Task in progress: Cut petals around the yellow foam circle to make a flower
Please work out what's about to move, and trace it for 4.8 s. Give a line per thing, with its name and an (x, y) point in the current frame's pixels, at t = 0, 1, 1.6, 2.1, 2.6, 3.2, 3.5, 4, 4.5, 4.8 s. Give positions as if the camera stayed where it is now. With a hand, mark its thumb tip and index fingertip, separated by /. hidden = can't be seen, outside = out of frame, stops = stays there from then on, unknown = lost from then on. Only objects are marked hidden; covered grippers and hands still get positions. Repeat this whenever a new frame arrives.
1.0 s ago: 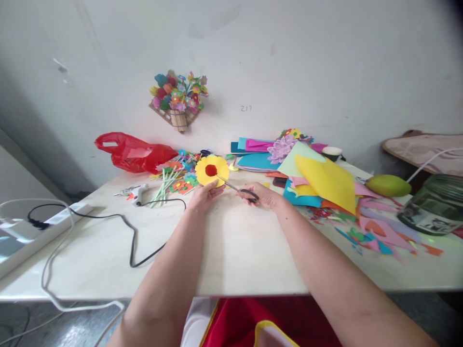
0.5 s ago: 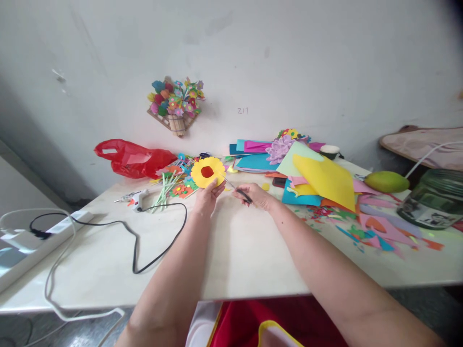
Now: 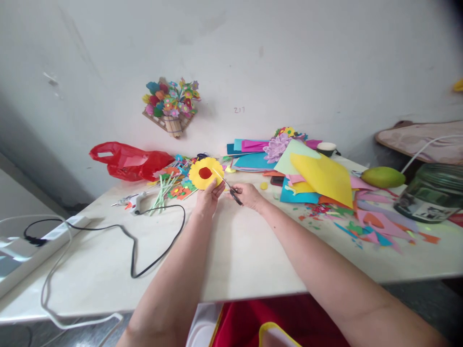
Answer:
black-handled scissors: (231, 189) (230, 187) (238, 181) (238, 187) (239, 190) (238, 191) stops
right hand: (225, 195)/(230, 197) (226, 196)/(230, 196) (230, 185)/(234, 184) (236, 187)/(235, 194) (240, 193)/(240, 199) (235, 196)/(241, 200) (235, 196)/(240, 201) stops

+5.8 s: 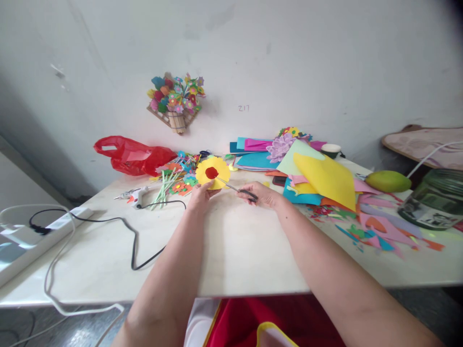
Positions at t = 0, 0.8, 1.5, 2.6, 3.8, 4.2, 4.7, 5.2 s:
black-handled scissors: (238, 191) (238, 191) (238, 191) (237, 188) (231, 186) stops
right hand: (237, 195)/(239, 200) (236, 194)/(240, 199) (237, 195)/(241, 200) (231, 193)/(233, 195) (225, 193)/(230, 191) stops

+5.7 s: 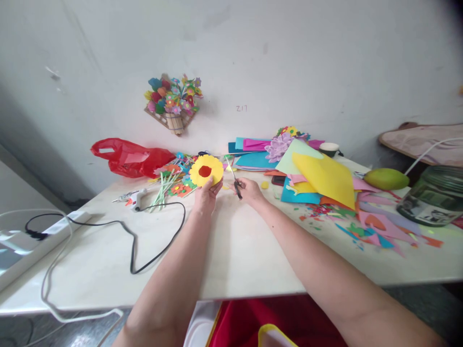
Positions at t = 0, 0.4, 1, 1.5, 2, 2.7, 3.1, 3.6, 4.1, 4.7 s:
yellow foam flower with red center: (205, 172) (216, 172) (219, 174) (219, 176) (218, 178) (218, 177) (224, 172) (224, 173) (218, 170) (207, 168)
black-handled scissors: (235, 180) (245, 174) (243, 172) (242, 174) (238, 177) (246, 173) (247, 172) (247, 172) (245, 174) (239, 186)
left hand: (214, 178)/(212, 173) (221, 182)/(220, 177) (223, 181)/(223, 179) (222, 179)/(217, 177) (218, 180)/(215, 180) (217, 178)/(215, 180) (219, 181)/(215, 178) (222, 184)/(222, 183) (218, 180)/(217, 178) (211, 178)/(209, 178)
right hand: (229, 186)/(231, 185) (235, 181)/(239, 174) (235, 181)/(238, 174) (235, 183)/(237, 176) (235, 189)/(235, 179) (238, 183)/(241, 174) (239, 180)/(241, 172) (239, 180)/(242, 172) (238, 179)/(240, 175) (239, 188)/(238, 194)

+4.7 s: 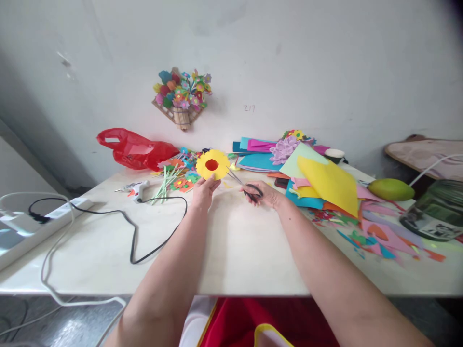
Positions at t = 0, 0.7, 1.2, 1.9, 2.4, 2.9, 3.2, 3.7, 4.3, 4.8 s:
right hand: (242, 188)/(241, 193) (236, 193)/(240, 198) (233, 193)/(237, 196) (234, 191)/(238, 197) (233, 190)/(237, 197) (234, 191)/(238, 197) (234, 191)/(237, 197) stops

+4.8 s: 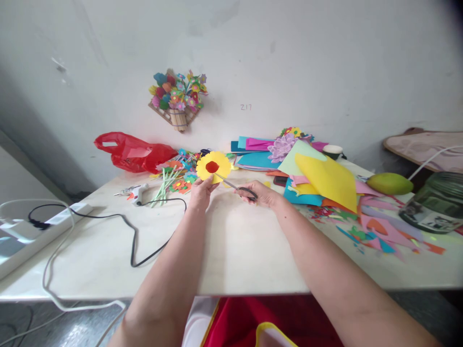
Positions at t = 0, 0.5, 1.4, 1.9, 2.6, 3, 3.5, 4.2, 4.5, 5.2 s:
black-handled scissors: (238, 189) (238, 188) (231, 186) (228, 184) (228, 184) (232, 182) (237, 181) (243, 187) stops
right hand: (236, 192)/(235, 196) (236, 191)/(234, 196) (224, 192)/(227, 192) (223, 191)/(226, 191) (223, 191)/(226, 190) (225, 184)/(228, 188) (234, 181)/(233, 187) (244, 189)/(243, 196) (239, 192)/(242, 198) (238, 193)/(243, 198)

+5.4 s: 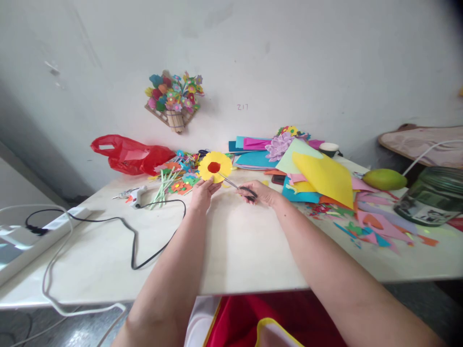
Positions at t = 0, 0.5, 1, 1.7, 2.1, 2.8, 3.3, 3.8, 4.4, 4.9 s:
right hand: (236, 192)/(241, 197) (236, 192)/(240, 197) (236, 193)/(240, 197) (237, 192)/(238, 197) (238, 192)/(237, 197) (238, 191)/(236, 195) (229, 191)/(230, 193) (224, 192)/(227, 192) stops

